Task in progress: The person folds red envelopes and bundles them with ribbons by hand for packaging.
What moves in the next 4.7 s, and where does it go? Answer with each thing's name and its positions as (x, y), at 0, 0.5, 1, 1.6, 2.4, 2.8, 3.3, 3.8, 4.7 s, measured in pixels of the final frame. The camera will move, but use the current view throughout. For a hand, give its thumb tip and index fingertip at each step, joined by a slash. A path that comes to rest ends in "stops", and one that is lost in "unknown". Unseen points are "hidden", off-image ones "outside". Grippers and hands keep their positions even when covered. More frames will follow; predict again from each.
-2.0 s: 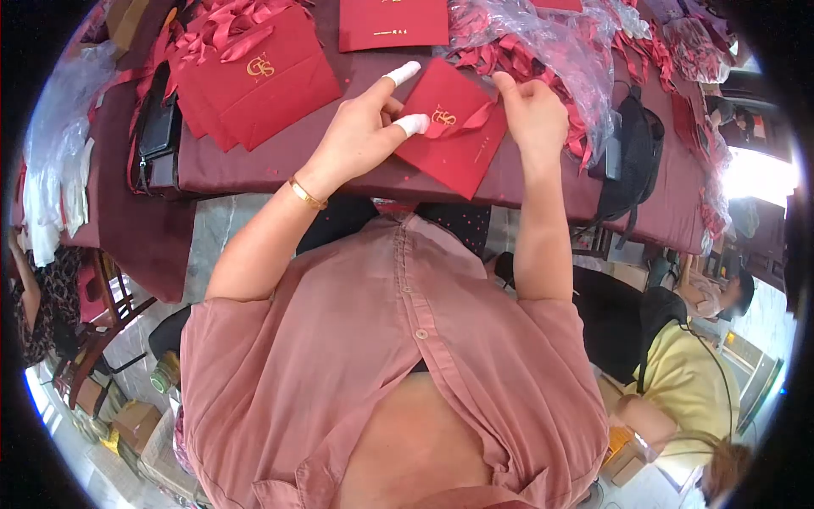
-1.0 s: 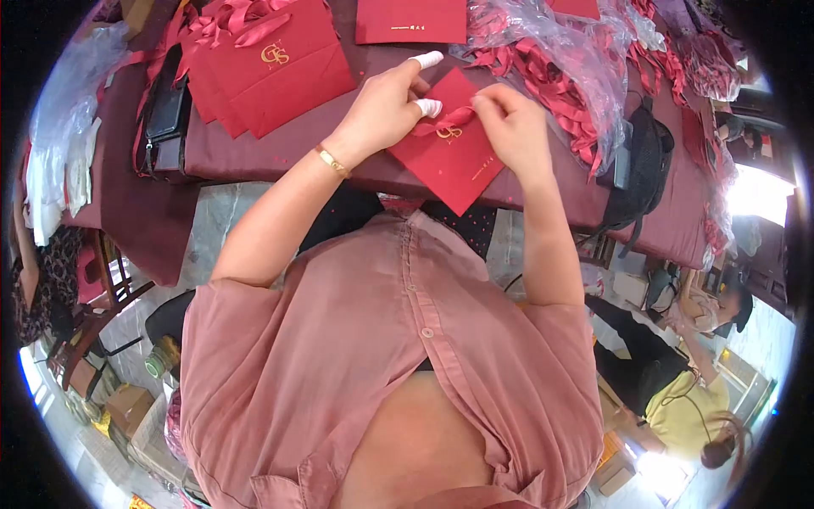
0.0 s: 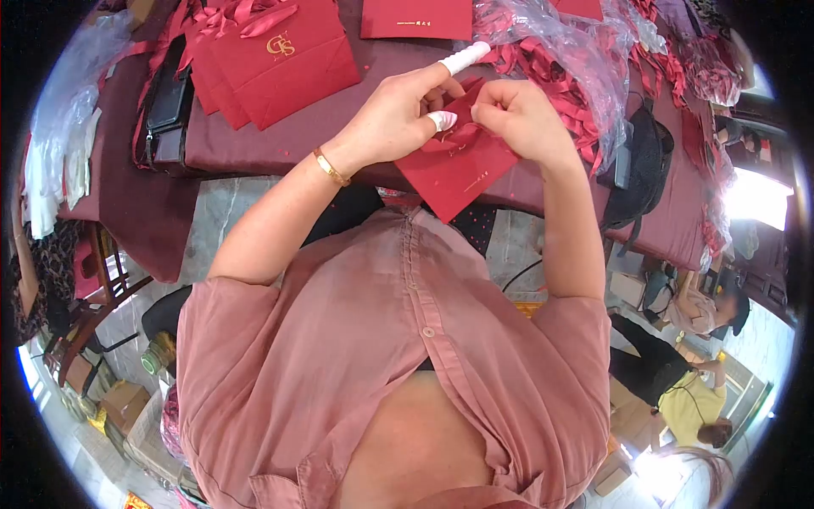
red paper gift bag with gold logo: (458, 149) (454, 158) (452, 112) (482, 128) (489, 120) (491, 120) (467, 118) (483, 113) (477, 111)
red satin ribbon: (458, 135) (446, 151) (451, 76) (492, 120) (499, 121) (504, 119) (479, 84) (515, 110) (502, 116)
left hand: (447, 119)/(459, 88) (448, 128)/(463, 77) (425, 75)/(407, 9) (412, 97)/(438, 73) (423, 144)/(479, 64) (423, 141)/(469, 64) (419, 133)/(460, 67) (405, 130)/(466, 77) (397, 62)/(408, 27)
right hand: (479, 107)/(484, 110) (470, 109)/(478, 108) (536, 65)/(553, 57) (514, 105)/(518, 81) (521, 100)/(528, 80) (522, 102)/(531, 85) (456, 140)/(463, 125) (509, 116)/(530, 91) (526, 115)/(521, 98)

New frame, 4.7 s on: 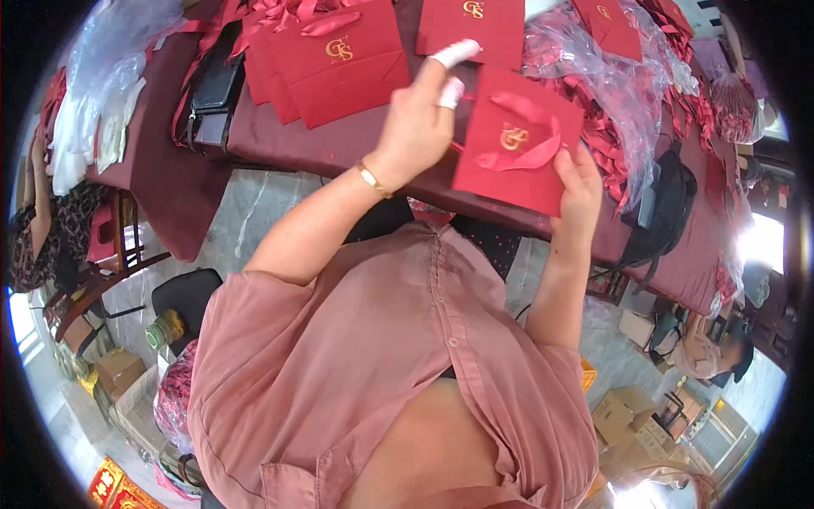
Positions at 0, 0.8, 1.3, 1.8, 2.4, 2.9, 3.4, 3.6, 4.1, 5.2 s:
red paper gift bag with gold logo: (519, 140) (509, 163) (507, 167) (500, 170) (487, 160) (481, 163) (483, 167) (479, 170) (493, 168) (487, 173)
red satin ribbon: (542, 148) (540, 113) (529, 109) (519, 109) (522, 92) (523, 92) (527, 92) (529, 93) (495, 99) hidden
red satin ribbon: hidden hidden hidden (554, 93) (547, 112) (544, 106) (542, 107) (542, 109) (517, 136) (523, 169)
left hand: (454, 84)/(467, 52) (474, 124)/(505, 84) (471, 133)/(502, 94) (464, 132)/(488, 93) (465, 131)/(479, 77) (465, 136)/(481, 80) (464, 138)/(488, 85) (459, 137)/(480, 83) (471, 141)/(458, 90) (479, 132)/(488, 91)
right hand: (564, 150)/(561, 133) (586, 133)/(588, 127) (583, 127)/(587, 122) (558, 103)/(557, 96) (495, 138)/(492, 128) (487, 128)/(498, 112) (486, 129)/(492, 120) (475, 133)/(484, 123) (532, 105)/(545, 119) (516, 133)/(517, 126)

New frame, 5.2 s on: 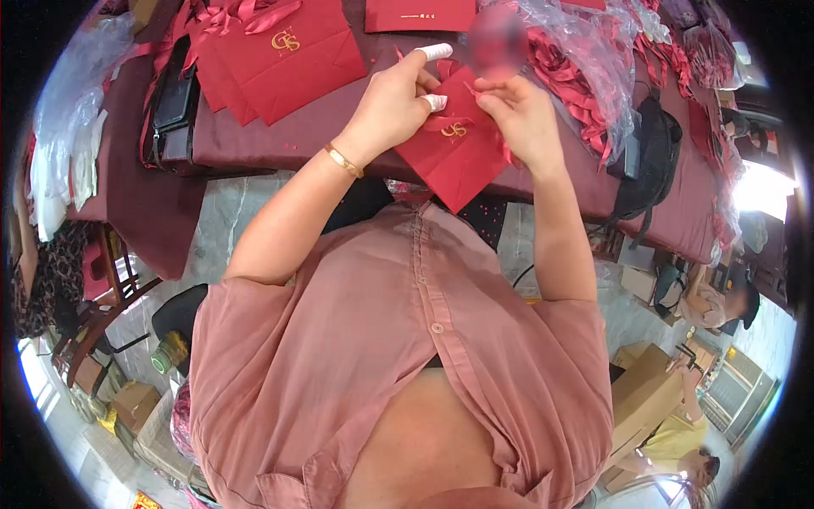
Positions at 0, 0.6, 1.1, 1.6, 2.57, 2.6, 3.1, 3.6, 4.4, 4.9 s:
red paper gift bag with gold logo: (455, 140) (458, 142) (459, 148) (460, 153) (473, 116) (474, 117) (512, 114) (501, 119) (511, 117) (519, 117)
red satin ribbon: hidden hidden hidden hidden hidden hidden (433, 132) (428, 172) (414, 148) (440, 114)
red satin ribbon: (493, 130) (455, 130) (497, 154) (471, 154) (506, 137) (507, 138) (544, 147) (532, 150) (530, 158) (529, 156)
left hand: (441, 99)/(444, 55) (448, 103)/(468, 52) (448, 102)/(485, 70) (447, 110)/(470, 74) (425, 87)/(434, 32) (426, 88)/(440, 33) (431, 77)/(440, 47) (434, 149)/(480, 90) (444, 117)/(475, 48) (415, 74)/(435, 30)
right hand: (480, 95)/(481, 87) (473, 93)/(479, 91) (469, 99)/(479, 105) (462, 102)/(478, 102) (530, 93)/(517, 80) (531, 92)/(518, 79) (567, 93)/(558, 78) (549, 93)/(541, 81) (562, 104)/(555, 93) (573, 107)/(566, 94)

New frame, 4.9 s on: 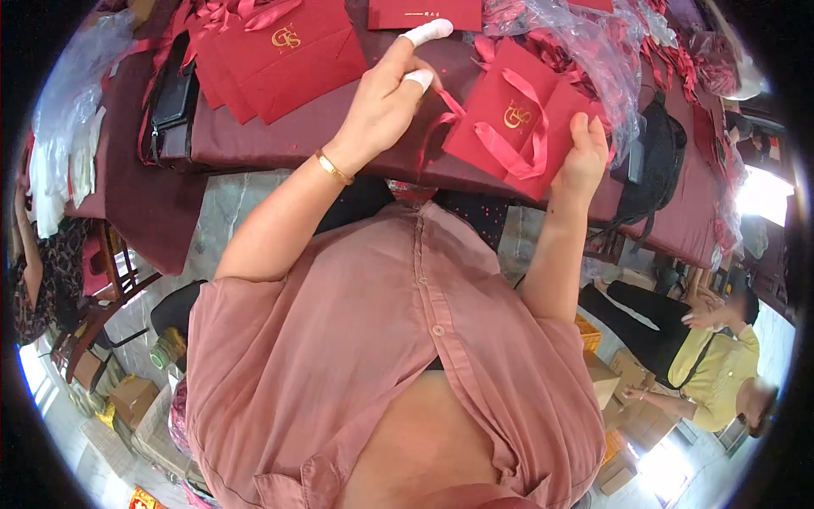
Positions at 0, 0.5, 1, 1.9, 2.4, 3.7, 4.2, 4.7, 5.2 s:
red paper gift bag with gold logo: (524, 120) (502, 129) (412, 29) (341, 50) (332, 51) stops
red paper gift bag with gold logo: (422, 11) (422, 11) (429, 4) outside (508, 113) (503, 128) (494, 131) (489, 136) (486, 139)
red satin ribbon: (444, 115) (450, 83) hidden hidden hidden hidden hidden hidden hidden
red satin ribbon: (534, 159) (518, 170) (455, 106) (322, 13) (313, 12) stops
red satin ribbon: hidden hidden hidden hidden hidden (570, 60) (556, 87) (557, 89) (554, 82)
left hand: (420, 74)/(441, 28) (455, 51)/outside unknown
right hand: (580, 111)/(572, 97) (562, 115)/(555, 100) (517, 30)/(510, 5) (486, 27)/(500, 24) (552, 126)/(557, 122) (574, 71)/(574, 62) (489, 114)/(492, 104) (484, 108)/(490, 102) (484, 104)/(493, 93)

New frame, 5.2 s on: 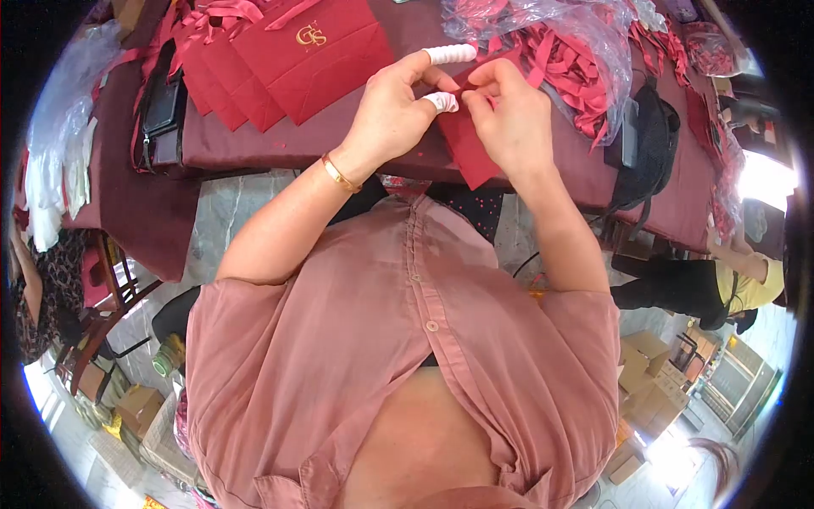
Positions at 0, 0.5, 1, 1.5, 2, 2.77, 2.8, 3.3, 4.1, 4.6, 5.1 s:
red paper gift bag with gold logo: (471, 127) (470, 141) (486, 132) (489, 132) (481, 138) (488, 146) (488, 146) (479, 116) (502, 144) (483, 144) (493, 151)
red satin ribbon: (538, 67) (528, 93) (522, 106) (504, 146) (503, 153) (507, 161) (507, 161) (513, 129) (515, 176) (483, 164) (493, 174)
left hand: (453, 105)/(466, 56) (440, 112)/(454, 67) (445, 96)/(453, 64) (472, 83)/(479, 52) (476, 99)/(498, 48) (488, 109)/(507, 84) (489, 110)/(508, 85) (463, 75)/(467, 19) (450, 99)/(495, 70) (436, 138)/(474, 103) (433, 142)/(475, 128)
right hand: (469, 93)/(477, 82) (453, 103)/(463, 97) (542, 34)/(556, 45) (529, 84)/(528, 76) (507, 88)/(513, 87) (511, 103)/(511, 105) (509, 103)/(510, 105) (530, 89)/(522, 81) (538, 108)/(537, 104) (529, 99)/(527, 97) (523, 98)/(528, 106)

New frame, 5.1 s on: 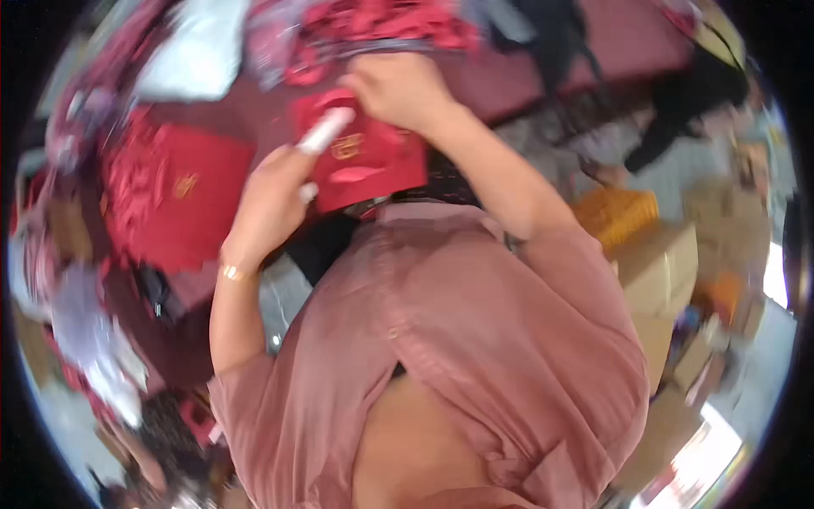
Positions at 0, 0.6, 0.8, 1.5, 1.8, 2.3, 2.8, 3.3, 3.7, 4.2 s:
red paper gift bag with gold logo: (359, 148) (325, 144) (317, 128) (304, 151) (319, 145) (320, 145) (316, 152) (300, 151) (301, 153) (305, 156)
red satin ribbon: (375, 165) (343, 165) (342, 145) (240, 117) (240, 117) (246, 117) (245, 117) (228, 128) (231, 131) (234, 141)
red satin ribbon: hidden hidden hidden hidden (321, 46) (332, 51) (278, 102) (287, 93) (288, 96) (278, 95)
left hand: (304, 185)/(322, 148) (262, 132)/(235, 100) (240, 135)/(208, 103) (207, 142)/(167, 127) (278, 162)/(256, 143) (283, 169)/(259, 155) (279, 168)/(250, 130) (274, 167)/(247, 127) (282, 171)/(251, 125) (288, 180)/(268, 140)
right hand: (344, 83)/(361, 81) (321, 75)/(334, 75) (359, 40)/(348, 37) (379, 142)/(319, 137) (322, 32)/(336, 23) (350, 26)/(353, 22) (298, 126)/(293, 120) (291, 148)/(299, 142) (294, 152)/(303, 145) (276, 166)/(285, 140)

